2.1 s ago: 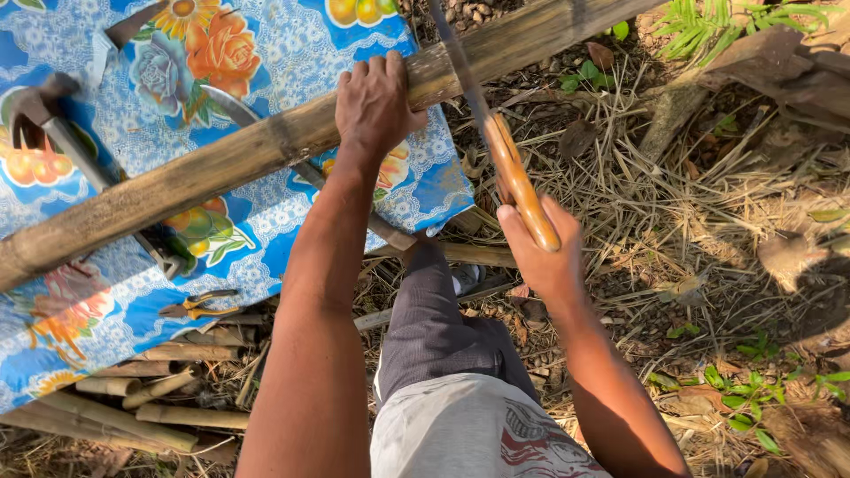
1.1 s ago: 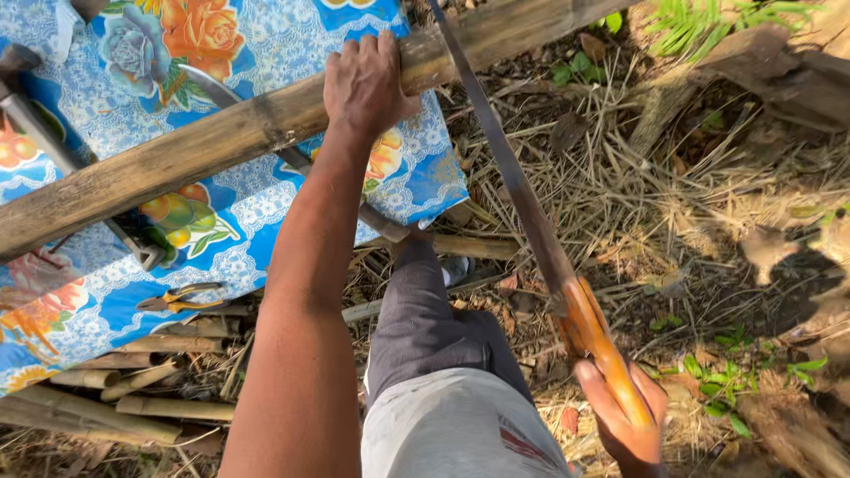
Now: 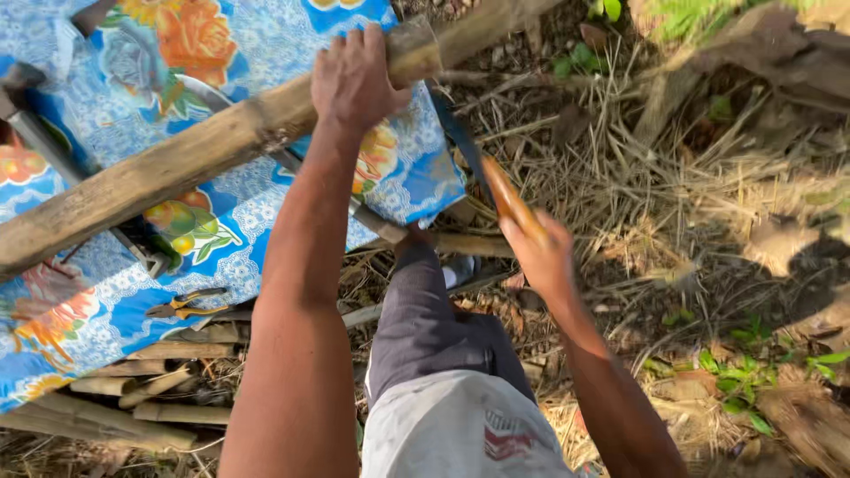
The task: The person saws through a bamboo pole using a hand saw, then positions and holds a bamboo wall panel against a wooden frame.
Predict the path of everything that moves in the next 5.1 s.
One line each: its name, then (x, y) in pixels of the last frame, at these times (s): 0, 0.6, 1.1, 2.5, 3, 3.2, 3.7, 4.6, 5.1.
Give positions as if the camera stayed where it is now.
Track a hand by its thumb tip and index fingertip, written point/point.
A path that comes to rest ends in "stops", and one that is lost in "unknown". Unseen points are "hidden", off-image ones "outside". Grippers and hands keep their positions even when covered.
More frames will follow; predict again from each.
hand saw with orange wooden handle: (481, 162) (655, 212) (582, 142) outside outside outside outside hidden hidden
long thick bamboo pole: (246, 129) (214, 135) (193, 144) (205, 177) (225, 164) (276, 230) (383, 336) (384, 333) outside
left hand: (399, 85)/(367, 35) (398, 80)/(354, 17) (394, 77)/(351, 19) (429, 29)/(350, 80) (470, 115)/(440, 136) (485, 200)/(464, 179) (620, 285)/(560, 287) (643, 272)/(650, 320) (752, 425)/(747, 442)
right hand: (506, 224)/(509, 215) (642, 305)/(646, 314) (608, 256)/(621, 264) (373, 1)/outside (415, 98)/(371, 55) (453, 166)/(426, 153) (431, 236)/(433, 227) (355, 475)/(355, 465) outside

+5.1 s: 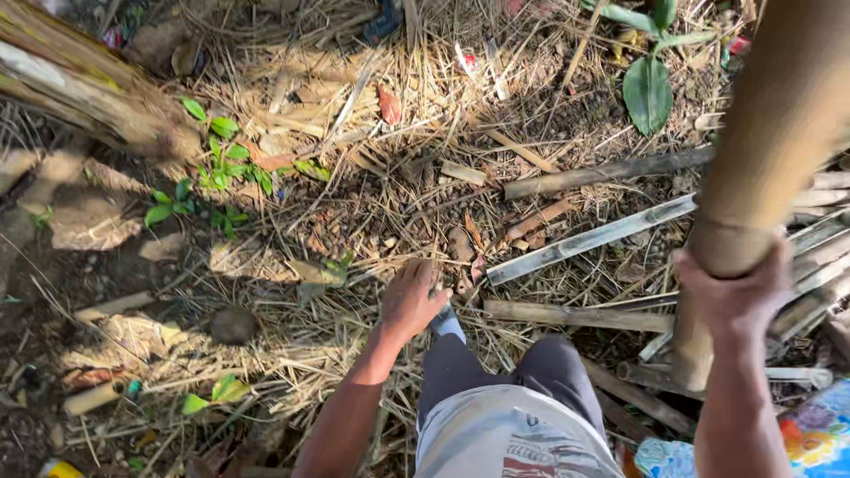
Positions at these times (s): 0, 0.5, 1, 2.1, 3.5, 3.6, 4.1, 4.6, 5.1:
long thick bamboo pole: (741, 212) (536, 162) (555, 17) outside outside outside outside outside outside
left hand: (443, 295)/(429, 261) (513, 180)/(530, 134) (511, 53)/(503, 22) outside outside outside outside outside outside
right hand: (684, 254)/(752, 233) (547, 181)/(556, 145) (539, 24)/(536, 13) outside outside outside outside outside outside

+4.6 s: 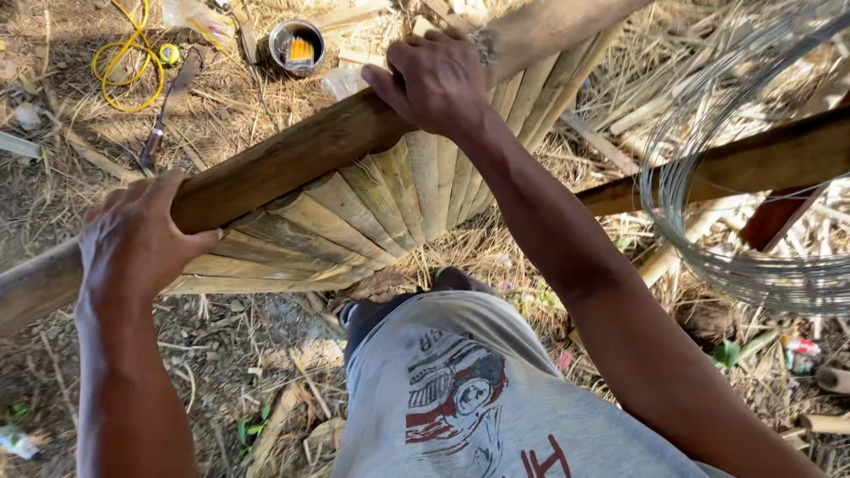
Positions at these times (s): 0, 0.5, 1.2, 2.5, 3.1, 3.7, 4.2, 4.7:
long thick bamboo pole: (305, 153) (302, 163) (247, 197) (319, 157) (256, 186) (222, 203) (238, 196) (250, 193)
left hand: (218, 246)/(182, 182) (242, 237)/(193, 188) (109, 312)/(39, 270) (113, 307)/(55, 258) (110, 307)/(26, 274) (120, 294)/(34, 263) (124, 294)/(48, 262) (121, 303)/(51, 264)
right hand: (367, 71)/(410, 83) (408, 62)/(434, 80) (416, 64)/(447, 88) (392, 58)/(427, 81) (396, 50)/(426, 56) unknown

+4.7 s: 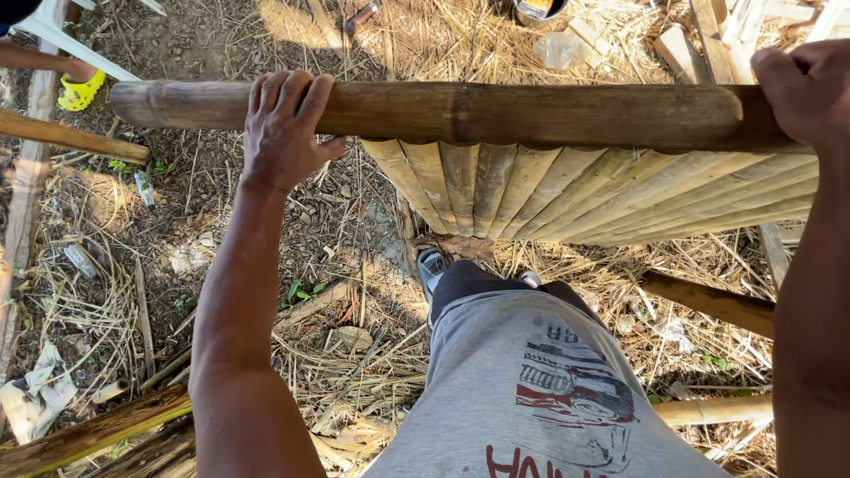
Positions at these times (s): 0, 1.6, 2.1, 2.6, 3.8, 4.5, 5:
long thick bamboo pole: (505, 114) (543, 103) (493, 67) (493, 100) (467, 109) (507, 144) (638, 190)
left hand: (342, 143)/(328, 80) (306, 135)/(286, 90) (314, 129)/(301, 100) (337, 139)/(311, 73) (352, 139)/(327, 75) (340, 205)/(319, 137) (331, 253)/(309, 210)
right hand: (769, 59)/(786, 109) (753, 49)/(748, 59) unknown

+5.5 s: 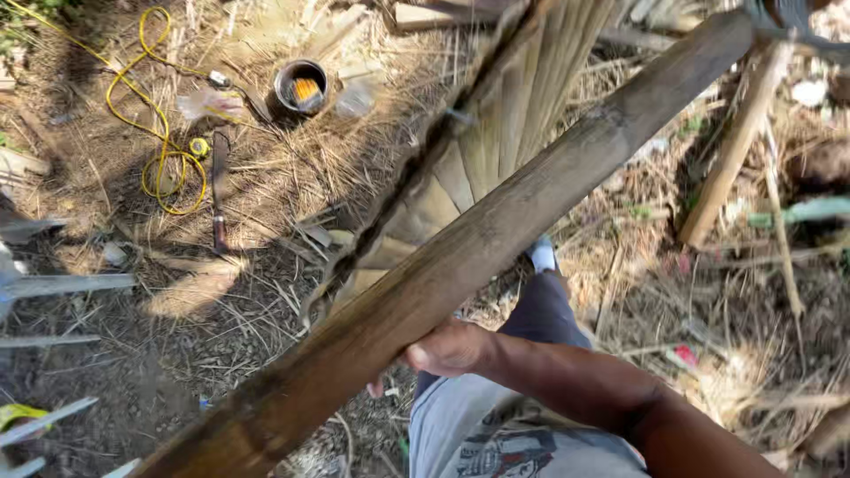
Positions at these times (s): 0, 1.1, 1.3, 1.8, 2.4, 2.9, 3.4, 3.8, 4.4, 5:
long thick bamboo pole: (458, 266) outside outside outside outside outside outside outside outside outside
left hand: (362, 431)/(320, 406) (707, 320)/(726, 274) (800, 304)/(812, 261) outside outside outside outside outside outside outside
right hand: (424, 357)/(373, 354) outside outside outside outside outside outside outside outside outside

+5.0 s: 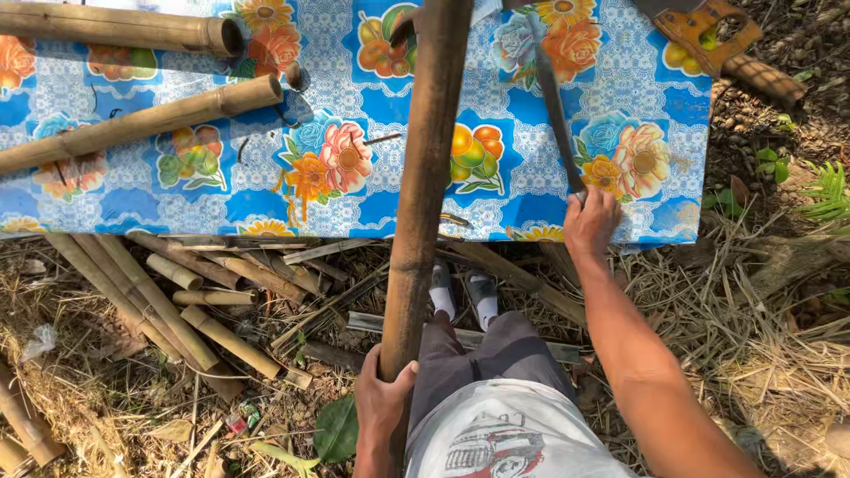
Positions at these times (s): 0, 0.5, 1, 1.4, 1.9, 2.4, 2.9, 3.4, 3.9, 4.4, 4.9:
hand saw with orange wooden handle: (684, 20) (684, 20) (760, 137) (826, 240) outside (714, 264) (652, 261) (677, 259) (646, 269) (625, 248) (620, 217)
long thick bamboo pole: (425, 159) (356, 99) (436, 128) (588, 131) (734, 180) (632, 165) (659, 148) (658, 146) (649, 151) (655, 146) (585, 141)
curved machete: (555, 113) (455, 91) stops
left hand: (418, 365)/(391, 348) (367, 320)/(348, 307) (394, 332)/(374, 309) (437, 303)/(412, 271) (574, 234)/(548, 208) (578, 191)/(553, 168) (577, 171)/(539, 162) (579, 167)/(542, 163) (576, 170)/(542, 166) (572, 162)/(539, 159) (560, 133)/(530, 144)
right hand: (570, 198)/(587, 187) (568, 109)/(598, 85) unknown

